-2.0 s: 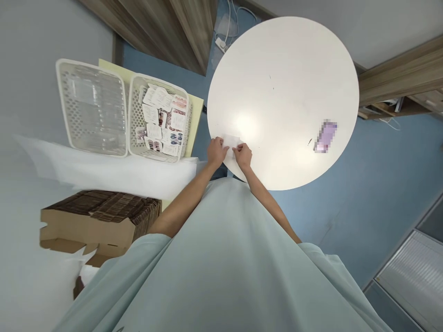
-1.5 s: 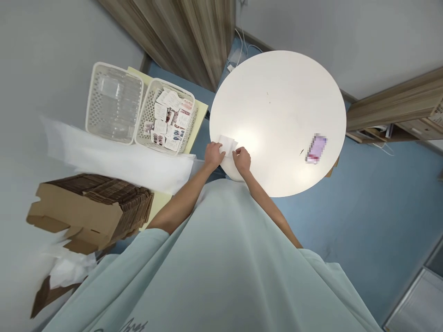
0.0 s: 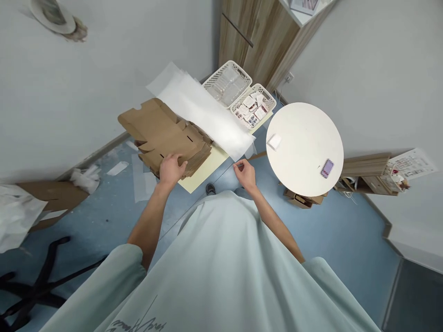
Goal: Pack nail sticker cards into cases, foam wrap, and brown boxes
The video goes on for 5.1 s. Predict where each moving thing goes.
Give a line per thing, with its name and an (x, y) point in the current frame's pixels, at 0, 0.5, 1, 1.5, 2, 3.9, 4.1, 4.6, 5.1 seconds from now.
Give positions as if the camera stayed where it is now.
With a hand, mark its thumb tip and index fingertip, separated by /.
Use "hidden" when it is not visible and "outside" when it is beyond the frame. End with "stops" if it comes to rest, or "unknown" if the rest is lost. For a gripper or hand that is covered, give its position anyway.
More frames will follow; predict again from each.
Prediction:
brown cardboard mailer box: (159, 133) (159, 133) (155, 128) (227, 89) (317, 136) (296, 161) (295, 161) (294, 157) (293, 158)
left hand: (186, 162)/(184, 157) (183, 157)/(186, 159) (170, 147)/(175, 146) (216, 121)/(228, 112) (297, 147)/(308, 149) unknown
right hand: (234, 165)/(235, 167) (201, 166)/(193, 153) (202, 169)/(195, 161) (261, 135)/(255, 145) (332, 154)/(326, 162) (286, 176)/(298, 164) (288, 175)/(298, 164) (290, 171)/(298, 159) (288, 172)/(297, 158)

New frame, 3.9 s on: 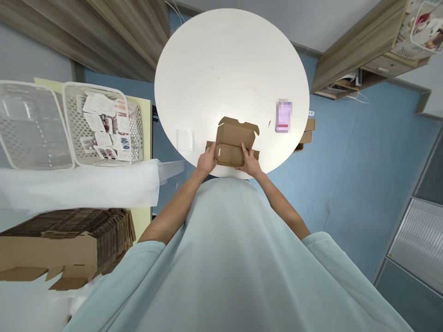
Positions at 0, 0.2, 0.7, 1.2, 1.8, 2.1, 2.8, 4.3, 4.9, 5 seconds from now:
brown cardboard mailer box: (233, 146) (234, 144) (229, 140) (229, 141) (227, 141) (229, 147) (231, 146) (225, 154) (229, 137) (229, 139)
right hand: (234, 168)/(242, 142) (238, 164)/(242, 141) (236, 158)/(238, 134) (235, 160)/(237, 135) (234, 159)/(234, 136) (243, 154)/(246, 141) (247, 157)/(246, 157) (240, 159)/(238, 164) (245, 145)/(241, 146) (245, 144)/(242, 146)

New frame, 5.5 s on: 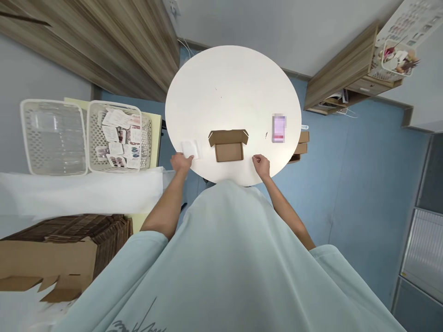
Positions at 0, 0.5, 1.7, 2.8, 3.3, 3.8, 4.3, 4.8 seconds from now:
white foam-wrapped packet: (190, 149) (197, 155) (229, 151) (228, 154) (228, 154) hidden hidden hidden
brown cardboard mailer box: (229, 148) (229, 148) (228, 144) (225, 148) (229, 149) (230, 154) (231, 157) (230, 161)
left hand: (192, 156)/(183, 154) (196, 160)/(187, 160) (224, 160)/(224, 153) (213, 149)/(200, 136) (217, 149)/(214, 136) (224, 169)/(218, 152) (218, 170)/(218, 162) (219, 176)/(221, 167)
right hand: (254, 157)/(252, 158) (246, 158)/(244, 159) (236, 154)/(232, 158) (235, 137)/(237, 127) (241, 143)/(239, 135) (243, 164)/(242, 150) (247, 168)/(245, 162) (239, 173)/(243, 167)

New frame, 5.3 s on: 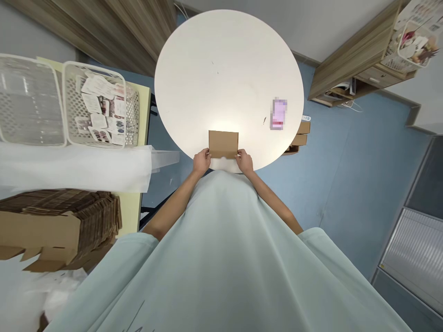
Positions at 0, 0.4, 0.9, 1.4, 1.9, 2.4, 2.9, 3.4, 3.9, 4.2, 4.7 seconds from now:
brown cardboard mailer box: (224, 145) (223, 143) (223, 142) (223, 146) (223, 143) (222, 141) (228, 149) (236, 154) (248, 155) (254, 164) (281, 185)
left hand: (210, 155)/(212, 150) (209, 154)/(212, 149) (210, 155)/(213, 149) (209, 146)/(211, 147) (210, 145)/(209, 137) (210, 143)/(210, 136) (217, 156)/(213, 148) (226, 162)/(221, 157) (236, 164)/(230, 158) (243, 174)/(236, 168) (271, 191)/(264, 185)
right hand: (237, 156)/(235, 152) (238, 155)/(236, 150) (238, 152)/(237, 146) (238, 145)/(235, 148) (237, 144)/(237, 137) (237, 142)/(236, 138) (240, 152)/(240, 148) (245, 161)/(246, 160) (260, 163)/(260, 159) (267, 174)/(267, 168) (294, 196)/(294, 192)

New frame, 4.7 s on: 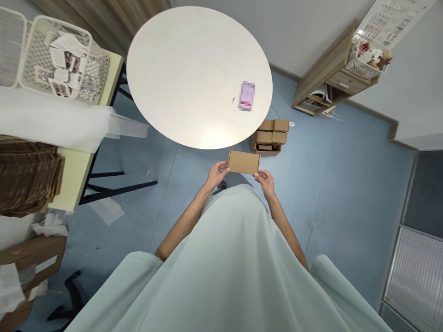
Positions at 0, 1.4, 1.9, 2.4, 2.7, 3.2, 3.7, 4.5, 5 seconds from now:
brown cardboard mailer box: (243, 162) (290, 137) (278, 132) (268, 124) stops
left hand: (231, 168)/(227, 164) (275, 146)/(273, 142) (266, 141)/(265, 138) (257, 133)/(256, 131) (257, 132)/(255, 129) (258, 131)/(255, 127) (267, 140)/(264, 135) (280, 142)/(277, 138) (245, 138)/(242, 135)
right hand: (255, 173)/(259, 173) (295, 144)/(293, 149) (284, 140)/(282, 143) (275, 133)/(272, 134) (273, 132)/(271, 133) unknown

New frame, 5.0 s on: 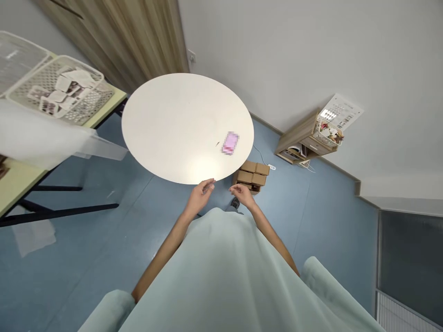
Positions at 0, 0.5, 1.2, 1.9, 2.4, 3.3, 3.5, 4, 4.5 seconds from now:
card of blue nail stickers: hidden hidden hidden (72, 112) (74, 110) (81, 113) (85, 110) (61, 103) (47, 92)
left hand: (215, 185)/(215, 180) (141, 191)/(151, 184) (14, 129)/(35, 128) (64, 113)/(69, 109) (67, 111)/(74, 112) (73, 98)/(93, 110) (65, 86)/(103, 102) (28, 84)/(96, 100) (22, 78)/(80, 91)
right hand: (230, 188)/(230, 190) (175, 191)/(177, 194) (78, 133)/(87, 140) (53, 116)/(67, 126) (52, 123)/(67, 134) (84, 110)/(105, 127) (89, 109)/(108, 126) (60, 100)/(84, 121) (23, 98)/(62, 110)

